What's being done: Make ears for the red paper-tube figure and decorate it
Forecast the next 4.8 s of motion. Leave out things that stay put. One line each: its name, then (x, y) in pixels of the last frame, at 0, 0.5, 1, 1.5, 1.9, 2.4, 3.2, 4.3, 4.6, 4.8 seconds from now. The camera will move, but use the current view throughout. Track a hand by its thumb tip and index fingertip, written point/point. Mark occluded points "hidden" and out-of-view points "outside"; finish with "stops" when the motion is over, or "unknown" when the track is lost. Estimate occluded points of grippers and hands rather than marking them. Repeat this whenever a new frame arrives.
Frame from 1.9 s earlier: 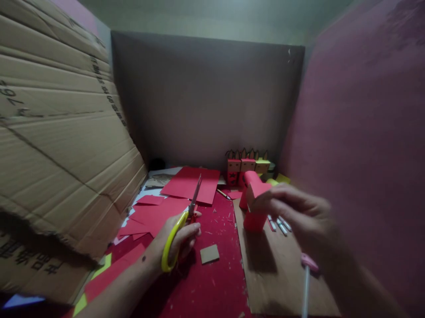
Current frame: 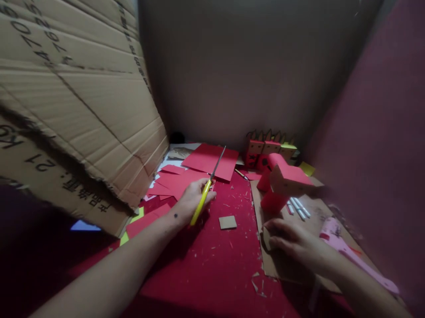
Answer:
scissors with yellow and red handles: (210, 184) (209, 185) (211, 186) (215, 188) (214, 188) (215, 188) stops
small cardboard ear cutout: (267, 237) (246, 225) (226, 214) (232, 207) (229, 210) (230, 210) hidden (228, 211) stops
small brown cardboard square: (228, 223) (224, 223) (227, 218) (228, 212) (227, 213) stops
left hand: (217, 194)/(215, 189) (212, 193)/(206, 187) (219, 197)/(214, 192) (228, 206)/(226, 194) (229, 205)/(226, 194) (231, 207)/(227, 193) (233, 210)/(230, 195) (229, 211)/(229, 197) stops
right hand: (269, 237)/(263, 235) (231, 222)/(233, 226) (228, 222)/(235, 216) (233, 206)/(235, 212) (230, 206)/(237, 214) (230, 206)/(238, 211) (228, 209)/(232, 213) (232, 212)/(233, 214) (231, 212)/(232, 214) (231, 211)/(229, 219)

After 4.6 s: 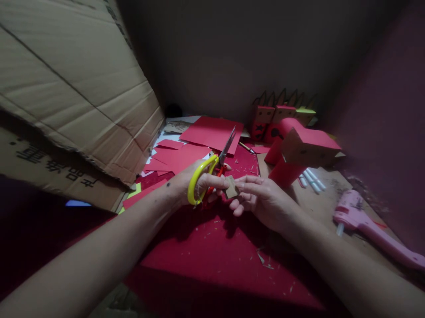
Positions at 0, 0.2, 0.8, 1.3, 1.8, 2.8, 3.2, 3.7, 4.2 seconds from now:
left hand: (230, 184)/(230, 171) (232, 184)/(232, 172) (233, 184)/(233, 169) (232, 184)/(233, 171) (232, 183)/(232, 170) (232, 185)/(234, 174) (234, 185)/(231, 184) (236, 187)/(232, 187) (231, 190)/(234, 169)
right hand: (234, 185)/(236, 187) (234, 184)/(231, 192) (233, 186)/(230, 192) (233, 186)/(235, 193) (237, 186)/(233, 192) (238, 182)/(235, 197) (228, 196)/(230, 196) (230, 198)/(232, 199) (232, 199)/(233, 200)

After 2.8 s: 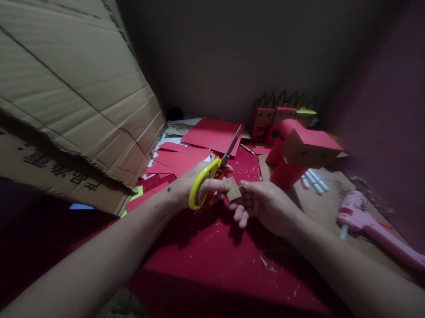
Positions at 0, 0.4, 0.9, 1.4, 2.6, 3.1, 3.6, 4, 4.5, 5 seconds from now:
left hand: (233, 187)/(235, 176) (235, 186)/(233, 186) (237, 188)/(233, 188) (232, 191)/(235, 171) (235, 187)/(234, 176) (239, 188)/(231, 184) (237, 183)/(234, 176) (234, 186)/(236, 161) stops
right hand: (239, 183)/(236, 198) (229, 198)/(232, 198) (231, 200)/(233, 201) (234, 201)/(234, 202) (236, 193)/(231, 202) (231, 195)/(232, 201) (230, 201)/(234, 208) (235, 196)/(239, 204) stops

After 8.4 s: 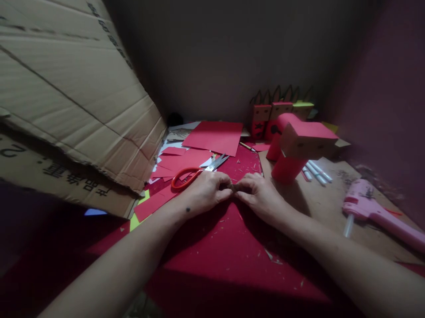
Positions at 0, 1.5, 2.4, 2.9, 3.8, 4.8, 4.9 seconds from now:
scissors with yellow and red handles: (205, 170) (205, 170) (205, 170) (205, 170) (206, 169) (218, 211) (220, 209)
small cardboard ear cutout: hidden (232, 193) (236, 191) (236, 190) (241, 192) (258, 168) (258, 168)
small brown cardboard square: (234, 189) (234, 194) (237, 194) (236, 193) (239, 191) (255, 170) (255, 171)
left hand: (230, 190)/(230, 193) (231, 198)/(228, 202) (237, 194)/(227, 198) (237, 196)/(230, 200) (198, 186)/(196, 183) (210, 229)/(216, 198) (212, 229)/(217, 198)
right hand: (235, 193)/(232, 196) (240, 189)/(240, 203) (238, 197)/(243, 204) (233, 198)/(238, 198) (238, 199)/(251, 192) (254, 180)/(260, 171) (255, 181)/(263, 173)

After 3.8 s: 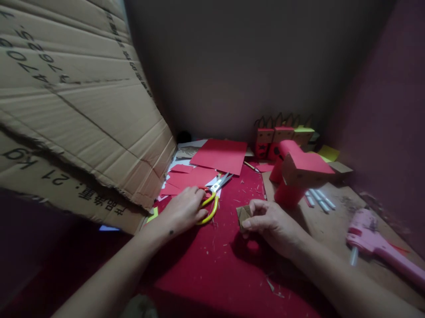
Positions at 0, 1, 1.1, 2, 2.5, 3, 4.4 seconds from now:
scissors with yellow and red handles: (212, 191) (223, 236) (225, 234) (230, 243) (229, 245) hidden (218, 199)
small cardboard ear cutout: (245, 218) (261, 200) (261, 200) (259, 205) (258, 206) (254, 208) (242, 215)
small brown cardboard square: (243, 217) (258, 202) (258, 202) (257, 208) (256, 208) (252, 212) (243, 218)
left hand: (204, 207)/(203, 202) (215, 254)/(222, 221) (217, 253)/(223, 221) (222, 263)/(230, 233) (214, 263)/(226, 244) unknown
right hand: (242, 226)/(255, 219) (258, 211)/(263, 203) (258, 213)/(265, 205) (256, 221)/(262, 211) (256, 223)/(263, 213) (252, 222)/(259, 215) (238, 228)/(242, 218)

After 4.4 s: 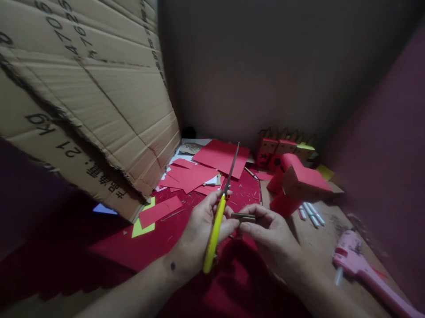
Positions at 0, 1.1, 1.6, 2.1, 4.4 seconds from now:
scissors with yellow and red handles: (224, 196) (200, 244) (214, 244) (215, 244) (210, 242)
small cardboard ear cutout: (244, 216) (257, 204) (255, 209) (253, 210) (254, 216)
small brown cardboard square: (244, 218) (256, 207) (254, 211) (252, 212) (253, 219)
left hand: (242, 221)/(234, 199) (192, 250)/(204, 230) (207, 254)/(216, 246) (208, 253)/(216, 252) (199, 254)/(201, 256)
right hand: (239, 227)/(243, 218) (255, 213)/(257, 208) (254, 219)/(256, 216) (252, 220)/(253, 217) (244, 229)/(245, 225)

